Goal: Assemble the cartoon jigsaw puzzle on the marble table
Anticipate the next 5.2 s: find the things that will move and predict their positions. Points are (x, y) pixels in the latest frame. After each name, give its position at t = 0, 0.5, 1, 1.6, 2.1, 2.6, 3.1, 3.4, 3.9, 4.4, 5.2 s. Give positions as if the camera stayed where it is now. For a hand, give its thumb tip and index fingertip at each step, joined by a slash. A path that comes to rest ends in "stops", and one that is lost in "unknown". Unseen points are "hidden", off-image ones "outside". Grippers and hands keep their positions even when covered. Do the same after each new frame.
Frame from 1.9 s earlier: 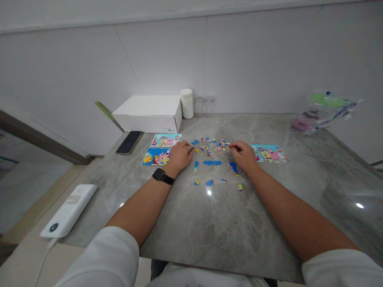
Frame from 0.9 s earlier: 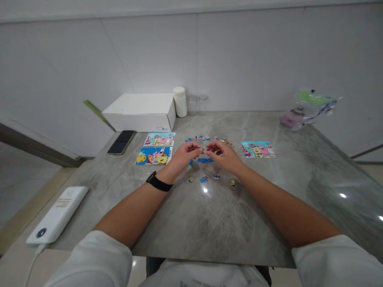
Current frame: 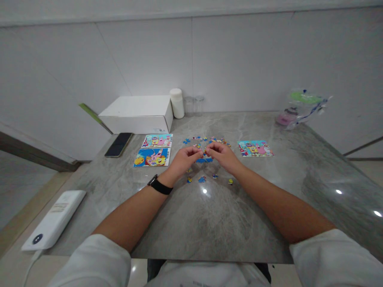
small multicolored puzzle piece: (203, 152) (204, 152) (208, 143) (191, 175) (192, 176) (191, 176) (193, 178) (194, 180) (193, 179) hidden hidden
left hand: (205, 153)/(203, 156) (204, 152)/(202, 157) (173, 126)/(173, 134) (189, 180)/(192, 179) (190, 181)/(189, 180) (190, 181)/(189, 179) (190, 182)/(190, 179) (191, 182)/(194, 181) stops
right hand: (205, 151)/(206, 153) (205, 150)/(207, 153) (207, 142)/(210, 143) (193, 176)/(193, 179) (194, 175)/(194, 177) (193, 174)/(195, 175) (195, 171)/(196, 172) (201, 178)/(201, 173) (201, 181)/(201, 178) (197, 180)/(197, 177) (197, 181)/(197, 177)

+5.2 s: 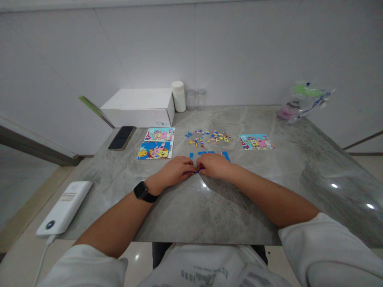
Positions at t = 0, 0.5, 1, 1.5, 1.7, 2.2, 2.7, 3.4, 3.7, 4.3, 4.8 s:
red and pink puzzle piece: hidden hidden hidden hidden (203, 145) (203, 145) (205, 145) (203, 144) (202, 144) (207, 162) (205, 167)
left hand: (193, 173)/(197, 174) (195, 174)/(198, 174) (195, 174)/(197, 173) (188, 158)/(190, 157) (187, 145)/(189, 144) (195, 148)/(198, 147) (200, 150)/(203, 148) (202, 144)/(201, 146) (202, 144)/(200, 148) (202, 165)/(199, 165) (202, 172)/(201, 171)
right hand: (200, 172)/(199, 169) (206, 165)/(201, 167) (207, 168)/(203, 170) (213, 151)/(209, 153) (214, 143)/(209, 144) (211, 146)/(204, 147) (206, 146)/(207, 145) (203, 146)/(205, 144) (203, 145)/(204, 145) (211, 163)/(208, 165) (209, 169)/(206, 171)

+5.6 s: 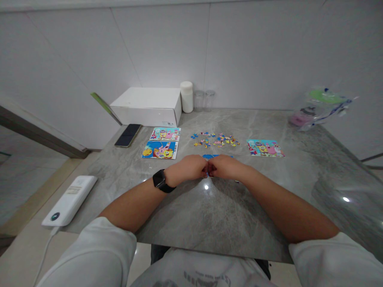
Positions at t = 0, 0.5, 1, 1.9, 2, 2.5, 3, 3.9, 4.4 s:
yellow puzzle piece: hidden hidden (197, 144) (197, 144) (197, 144) (195, 143) (207, 144) (206, 148) (202, 142)
left hand: (207, 175)/(205, 173) (205, 175)/(204, 175) (207, 167)/(201, 169) (194, 147)/(197, 145) (194, 146)/(197, 146) (193, 146)/(197, 140) (207, 145)/(204, 148) (206, 147)/(205, 151) (195, 150)/(195, 146)
right hand: (211, 174)/(210, 174) (221, 161)/(219, 161) (223, 174)/(220, 171) (237, 137)/(235, 136) (234, 137)/(232, 135) (231, 135)/(230, 135) (210, 145)/(209, 144) (208, 153)/(206, 150) (206, 147)/(203, 146)

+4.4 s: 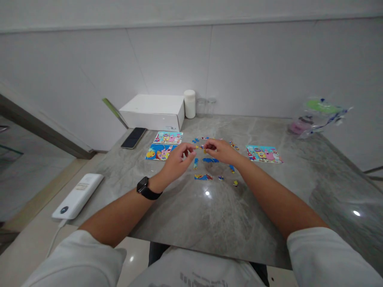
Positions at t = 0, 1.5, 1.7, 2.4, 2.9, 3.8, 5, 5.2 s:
yellow puzzle piece: (202, 147) (197, 172) stops
left hand: (195, 153)/(195, 150) (195, 195)/(197, 188) (194, 192)/(195, 188) (192, 190)/(193, 187) (193, 190)/(194, 187) (193, 190)/(194, 187) (193, 176)/(195, 178) (191, 168)/(193, 167)
right hand: (206, 151)/(203, 150) (200, 171)/(196, 172) (198, 171)/(195, 172) (198, 169)/(195, 168) (198, 169)/(195, 170) (198, 171)/(196, 172) (217, 142)/(215, 142) (227, 138)/(226, 138)

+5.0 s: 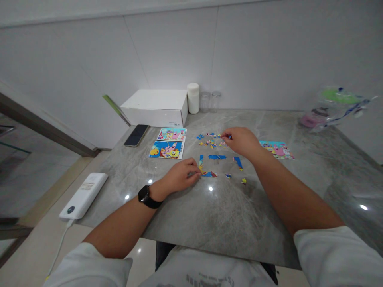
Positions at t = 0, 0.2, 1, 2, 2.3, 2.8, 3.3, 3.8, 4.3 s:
blue corner puzzle piece: (200, 138) (200, 138) (200, 138) (200, 138) (200, 138) (201, 137) (200, 136) (214, 137) (214, 137)
left hand: (200, 174)/(202, 176) (197, 166)/(199, 165) (193, 125)/(191, 118) (195, 136)/(195, 137) (197, 140)/(195, 141) (201, 138)/(201, 136) (201, 137)/(203, 136) (214, 139)/(215, 135) (214, 139)/(211, 136)
right hand: (224, 138)/(221, 138) (235, 133)/(233, 134) (248, 133)/(248, 128) (233, 138)/(234, 132) (233, 138)/(234, 133) (228, 138)/(229, 135) (222, 140)/(220, 137) (215, 143)/(212, 136) (215, 141)/(213, 136)

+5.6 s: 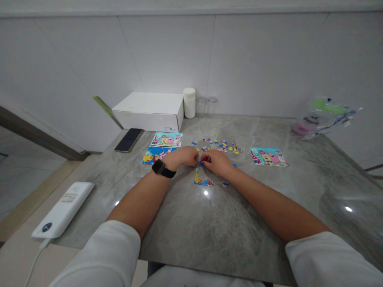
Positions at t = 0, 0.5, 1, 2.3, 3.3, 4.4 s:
left hand: (196, 165)/(195, 165) (197, 165)/(196, 164) (199, 165)/(197, 165) (202, 162)/(198, 163) (196, 177)/(200, 166) (194, 143)/(196, 140)
right hand: (204, 162)/(202, 162) (203, 164)/(201, 162) (209, 157)/(205, 157) (208, 165)/(207, 163) (218, 167)/(215, 163) (226, 145)/(221, 145)

